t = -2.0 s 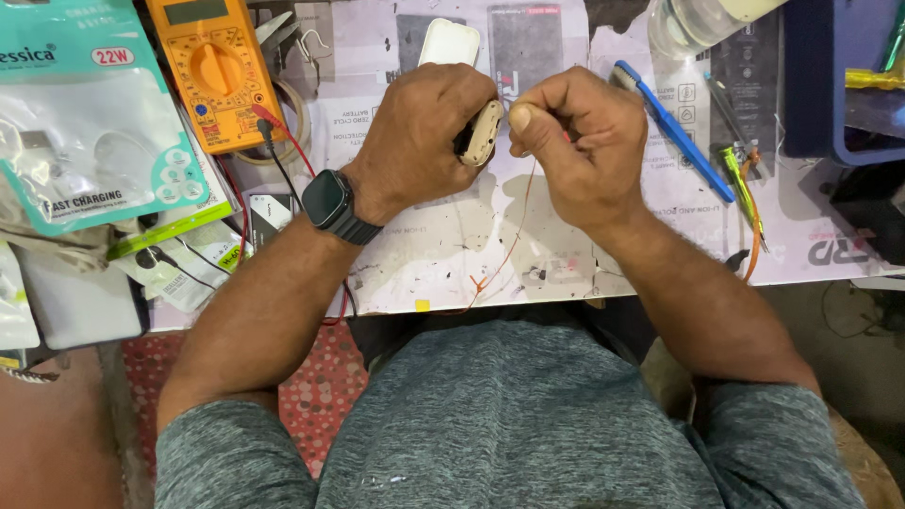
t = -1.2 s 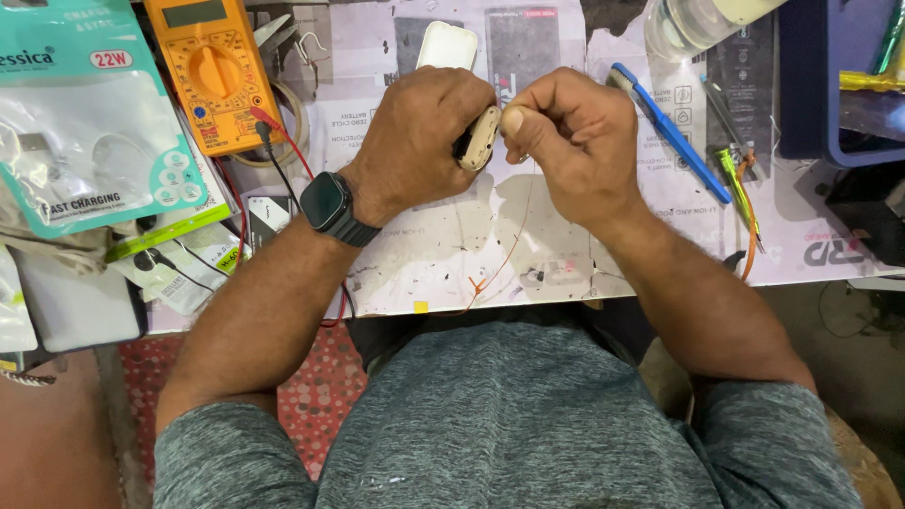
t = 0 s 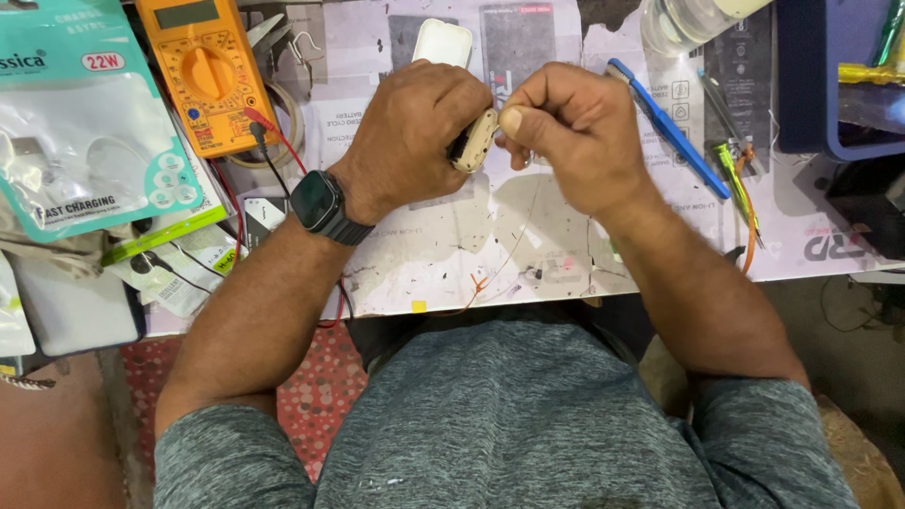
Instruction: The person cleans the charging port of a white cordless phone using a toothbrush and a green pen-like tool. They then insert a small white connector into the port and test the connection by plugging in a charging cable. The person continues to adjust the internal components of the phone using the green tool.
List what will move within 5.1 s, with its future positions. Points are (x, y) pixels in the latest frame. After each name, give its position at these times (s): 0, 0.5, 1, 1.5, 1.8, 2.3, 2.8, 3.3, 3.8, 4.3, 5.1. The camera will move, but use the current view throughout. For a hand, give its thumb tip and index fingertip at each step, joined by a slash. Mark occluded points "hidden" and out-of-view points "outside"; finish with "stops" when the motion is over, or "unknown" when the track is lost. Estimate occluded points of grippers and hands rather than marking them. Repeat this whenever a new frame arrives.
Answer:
thin orange wire with metal tip: (529, 215) (535, 213) (520, 213) (511, 212) (513, 214) (515, 213) (515, 210) (516, 211) (511, 213) (518, 213) (532, 215)
left hand: (485, 131)/(483, 106) (478, 125)/(479, 104) (482, 126)/(481, 102) (483, 127)/(479, 107) (482, 132)/(480, 106) (487, 125)/(484, 104) (491, 124)/(485, 101) (490, 127)/(484, 106) (489, 129)/(483, 108) (488, 131)/(484, 110) (519, 164)/(484, 107)
right hand: (507, 115)/(511, 126) (535, 108)/(533, 120) (514, 109)/(527, 123) (513, 107)/(523, 118) (513, 111)/(524, 120) (515, 110)/(525, 121) (515, 110)/(525, 117) (513, 116)/(524, 122) (511, 113)/(521, 120) (513, 113)/(521, 124) (548, 114)/(544, 117)

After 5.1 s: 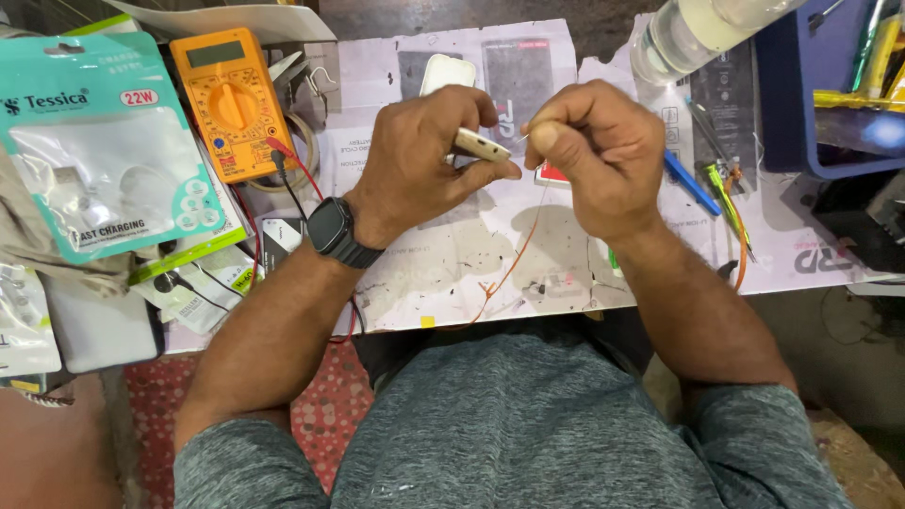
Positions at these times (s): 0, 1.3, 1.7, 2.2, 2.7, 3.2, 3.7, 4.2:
white phone body: (478, 146) (482, 151) (480, 155) (480, 156) (481, 163) stops
thin orange wire with metal tip: (533, 226) (521, 223) (521, 224) (521, 229) (522, 232) (525, 245) (529, 240) (523, 238)
left hand: (520, 176)/(485, 121) (493, 170)/(500, 123) (493, 174)/(499, 121) (497, 174)/(498, 126) (499, 181)/(505, 127) (497, 176)/(502, 127) (494, 171)/(499, 122) (500, 181)/(504, 136)
right hand: (547, 129)/(544, 131) (510, 146)/(513, 150) (507, 149)/(511, 153) (502, 154)/(510, 159) (506, 158)/(510, 162) (501, 170)/(513, 168) (510, 161)/(523, 164) (508, 164)/(518, 167)

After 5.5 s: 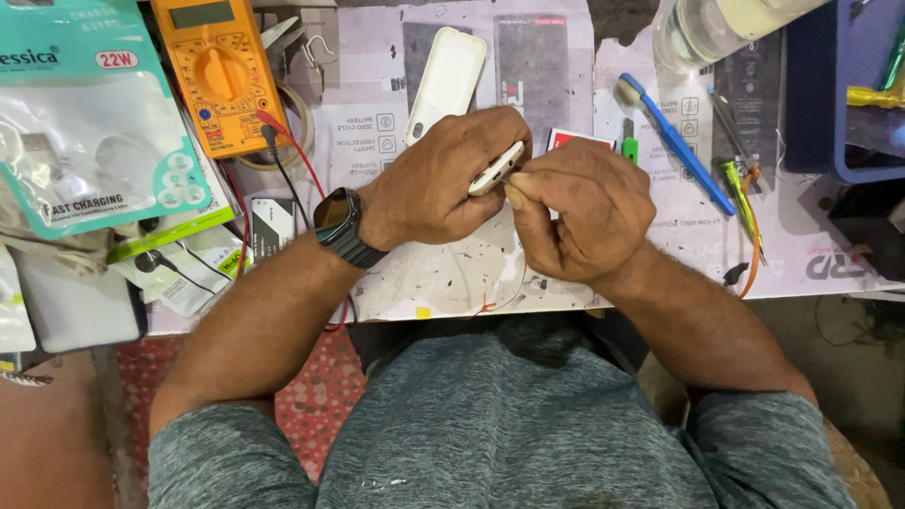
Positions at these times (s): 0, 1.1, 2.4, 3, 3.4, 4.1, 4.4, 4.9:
thin orange wire with metal tip: (523, 276) (520, 240) (517, 240) (518, 240) (514, 242) (507, 239) (514, 238) (518, 238)
left hand: (495, 186)/(516, 156) (499, 168)/(508, 126) (499, 174)/(506, 140) (501, 174)/(508, 139) (504, 172)/(506, 142) (501, 171)/(508, 131) stops
right hand: (508, 178)/(526, 180) (526, 160)/(538, 165) (519, 162)/(531, 164) (522, 162)/(534, 164) (514, 164)/(532, 168) (515, 159)/(532, 163) (524, 155)/(535, 164) (528, 160)/(541, 165)

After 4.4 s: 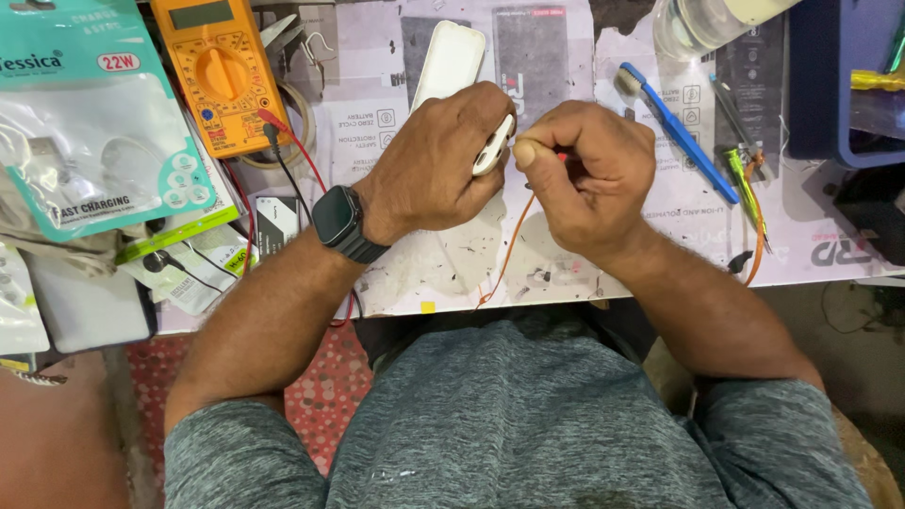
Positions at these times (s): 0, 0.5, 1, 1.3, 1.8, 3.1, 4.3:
white phone body: (492, 146) (493, 148) (492, 144) (492, 148) (494, 146) hidden (804, 324)
thin orange wire with metal tip: (516, 228) (521, 227) (517, 226) (517, 227) (526, 223) (555, 238) (555, 238)
white charging cable: hidden hidden hidden hidden hidden outside (892, 273)
left hand: (500, 156)/(502, 121) (495, 161)/(503, 119) (497, 158)/(501, 117) (501, 163)/(501, 125) (491, 162)/(501, 122) (485, 191)/(486, 170) (805, 348)/(793, 334)
right hand: (521, 141)/(533, 149) (526, 146)/(539, 151) (521, 146)/(534, 151) (521, 149)/(531, 155) (533, 142)/(533, 146) outside (711, 284)/(721, 277)

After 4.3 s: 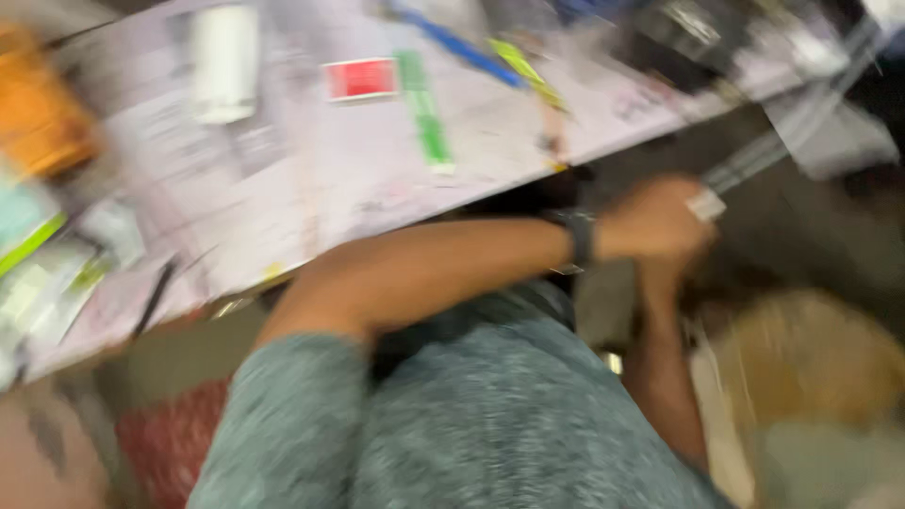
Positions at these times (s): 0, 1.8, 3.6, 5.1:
white phone body: (704, 206) (679, 235) (614, 231) (374, 173)
white charging cable: (785, 134) (760, 186) (738, 223) (398, 184)
left hand: (711, 229)/(702, 221) (685, 256)/(686, 242) (642, 249)/(637, 228) (397, 176)/(385, 144)
right hand: (625, 207)/(636, 198) (818, 146)/(804, 154) outside (392, 190)/(386, 170)

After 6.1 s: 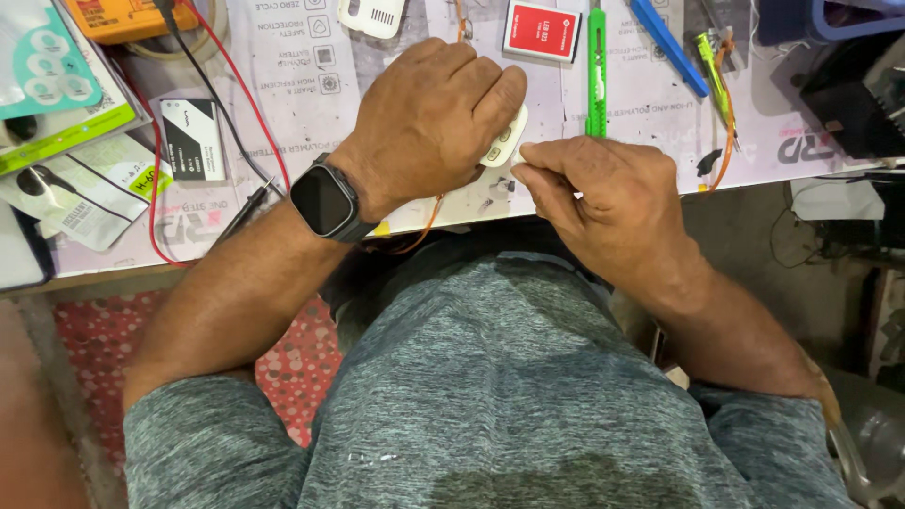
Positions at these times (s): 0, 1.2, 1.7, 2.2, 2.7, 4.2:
right hand: (515, 173)/(536, 155) (515, 170)/(526, 159) (508, 169)/(519, 159) (508, 167)/(531, 137) (514, 162)/(527, 149) (508, 166)/(520, 144)

